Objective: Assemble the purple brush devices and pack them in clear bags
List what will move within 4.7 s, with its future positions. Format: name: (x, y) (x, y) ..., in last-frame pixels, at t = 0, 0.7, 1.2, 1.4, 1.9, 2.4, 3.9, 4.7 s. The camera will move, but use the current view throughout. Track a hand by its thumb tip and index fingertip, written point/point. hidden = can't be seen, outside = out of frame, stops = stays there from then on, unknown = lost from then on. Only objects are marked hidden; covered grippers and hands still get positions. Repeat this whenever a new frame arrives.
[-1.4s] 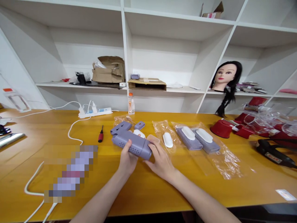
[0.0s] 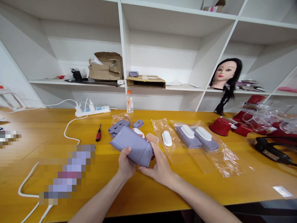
purple brush device body: (132, 147) (137, 151) (137, 151) (137, 150) (135, 145) (133, 147) (141, 143) (140, 143)
left hand: (130, 146)/(133, 134) (134, 151)/(142, 138) (134, 151)/(142, 137) (134, 149)/(142, 136) (134, 144)/(140, 137) (130, 143)/(137, 136) unknown
right hand: (141, 168)/(148, 140) (146, 169)/(142, 159) (146, 175)/(139, 158) (146, 173)/(140, 157) (139, 168)/(146, 141) (139, 168)/(146, 143) (155, 146)/(139, 158) (143, 162)/(143, 150)

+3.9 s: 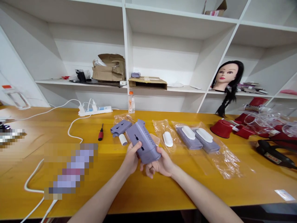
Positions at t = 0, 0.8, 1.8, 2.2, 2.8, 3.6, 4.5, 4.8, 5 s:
purple brush device body: (142, 143) (142, 143) (141, 144) (141, 143) (139, 141) (134, 142) (139, 147) stops
right hand: (156, 146)/(141, 157) (145, 161)/(144, 149) (144, 162)/(144, 150) (144, 161)/(143, 150) (143, 157)/(144, 148) (140, 168)/(148, 140) (146, 164)/(145, 144) (145, 166)/(144, 148) (145, 165)/(143, 146)

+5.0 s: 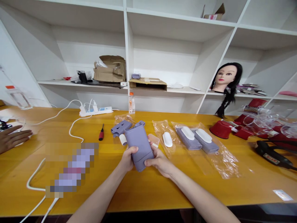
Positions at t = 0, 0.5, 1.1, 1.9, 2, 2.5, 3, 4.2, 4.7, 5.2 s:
purple brush device body: (140, 147) (138, 145) (135, 146) (136, 145) (137, 145) (134, 147) (132, 147) (135, 149) (135, 146) (125, 138)
left hand: (138, 148)/(145, 137) (142, 146)/(139, 136) (131, 141)/(138, 135) (135, 143)/(139, 137) (133, 139)/(139, 133) (128, 144)/(136, 134) (126, 144)/(134, 133) (130, 147)/(133, 138) (126, 135)/(133, 132) (115, 131)/(124, 128)
right hand: (145, 164)/(143, 146) (138, 169)/(144, 147) (135, 170)/(145, 143) (141, 167)/(146, 145) (141, 167)/(146, 145) (139, 170)/(142, 150) (137, 169)/(143, 147) (138, 172)/(147, 151) (146, 153)/(145, 147) (154, 146)/(155, 142)

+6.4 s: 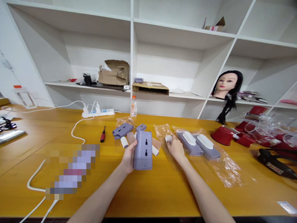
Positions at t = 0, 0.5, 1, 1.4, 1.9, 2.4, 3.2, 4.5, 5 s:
purple brush device body: (143, 150) (143, 150) (143, 154) (146, 156) (150, 160) (141, 151) (142, 154) (147, 170) (148, 172)
white oval brush pad: (168, 139) (151, 146) (149, 150) (150, 151) (154, 152) (144, 144) (142, 149) (151, 169) (151, 171)
small white roller: (155, 151) (155, 151) (155, 151) (155, 151) (155, 151) (155, 151) (155, 145) (162, 147) (162, 151)
left hand: (138, 140)/(146, 141) (141, 143)/(148, 141) (140, 145)/(146, 143) (142, 146)/(148, 146) (145, 150)/(150, 146) (135, 141)/(142, 141) (140, 144)/(145, 143) (148, 159)/(154, 155) (149, 159)/(155, 158)
right hand: (170, 141)/(171, 138) (152, 151)/(154, 139) (149, 156)/(152, 140) (151, 154)/(152, 140) (155, 150)/(155, 139) (162, 138)/(161, 135) (156, 149)/(155, 144) (162, 148)/(157, 140) (163, 151)/(156, 143)

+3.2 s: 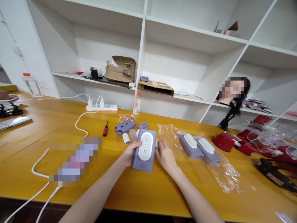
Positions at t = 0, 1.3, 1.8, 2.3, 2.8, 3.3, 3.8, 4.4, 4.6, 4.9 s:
purple brush device body: (144, 151) (149, 167) (149, 169) (149, 170) (146, 166) (146, 164) (141, 154) (144, 162) stops
white oval brush pad: (146, 146) (151, 168) (151, 170) (150, 168) (149, 162) (148, 161) (141, 149) (147, 158) stops
small white roller: (157, 144) (167, 146) (166, 150) (165, 151) (158, 144) (161, 145) (150, 132) (155, 139) stops
left hand: (143, 141)/(148, 141) (151, 156)/(156, 154) (152, 157)/(157, 156) (152, 157)/(156, 157) (151, 151)/(153, 156) (149, 150)/(150, 154) (139, 139)/(144, 140) (148, 148)/(152, 145) stops
right hand: (158, 148)/(157, 143) (165, 147)/(160, 139) (166, 151)/(159, 142) (165, 148)/(156, 140) (161, 146)/(154, 137) (166, 136)/(155, 135) (157, 137)/(156, 135) (158, 138)/(154, 133) (157, 139)/(152, 134) (158, 141)/(151, 134)

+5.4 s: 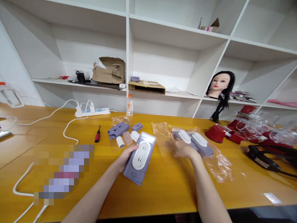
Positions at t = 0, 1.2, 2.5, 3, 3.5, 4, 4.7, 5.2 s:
purple brush device body: (140, 160) (145, 163) (149, 159) (154, 152) (151, 144) (155, 145) (158, 138) (165, 140)
white oval brush pad: (142, 155) (149, 157) (151, 153) (158, 146) (153, 139) (156, 138) (158, 130) (163, 134)
clear plastic bag: (163, 133) (157, 128) (157, 118) (166, 117) (151, 125) (156, 144) (158, 145) (168, 149)
left hand: (139, 144)/(147, 147) (146, 151)/(149, 156) (146, 147)/(147, 143) (151, 163)/(149, 141) (152, 164)/(141, 132) (151, 161)/(147, 135) (148, 153)/(147, 142) (153, 166)/(158, 159)
right hand: (177, 152)/(171, 144) (158, 143)/(155, 145) (158, 135)/(154, 136) (161, 133)/(160, 135) (156, 135)/(150, 136) (169, 127)/(161, 129) (161, 135)/(160, 136) (167, 136)/(167, 138)

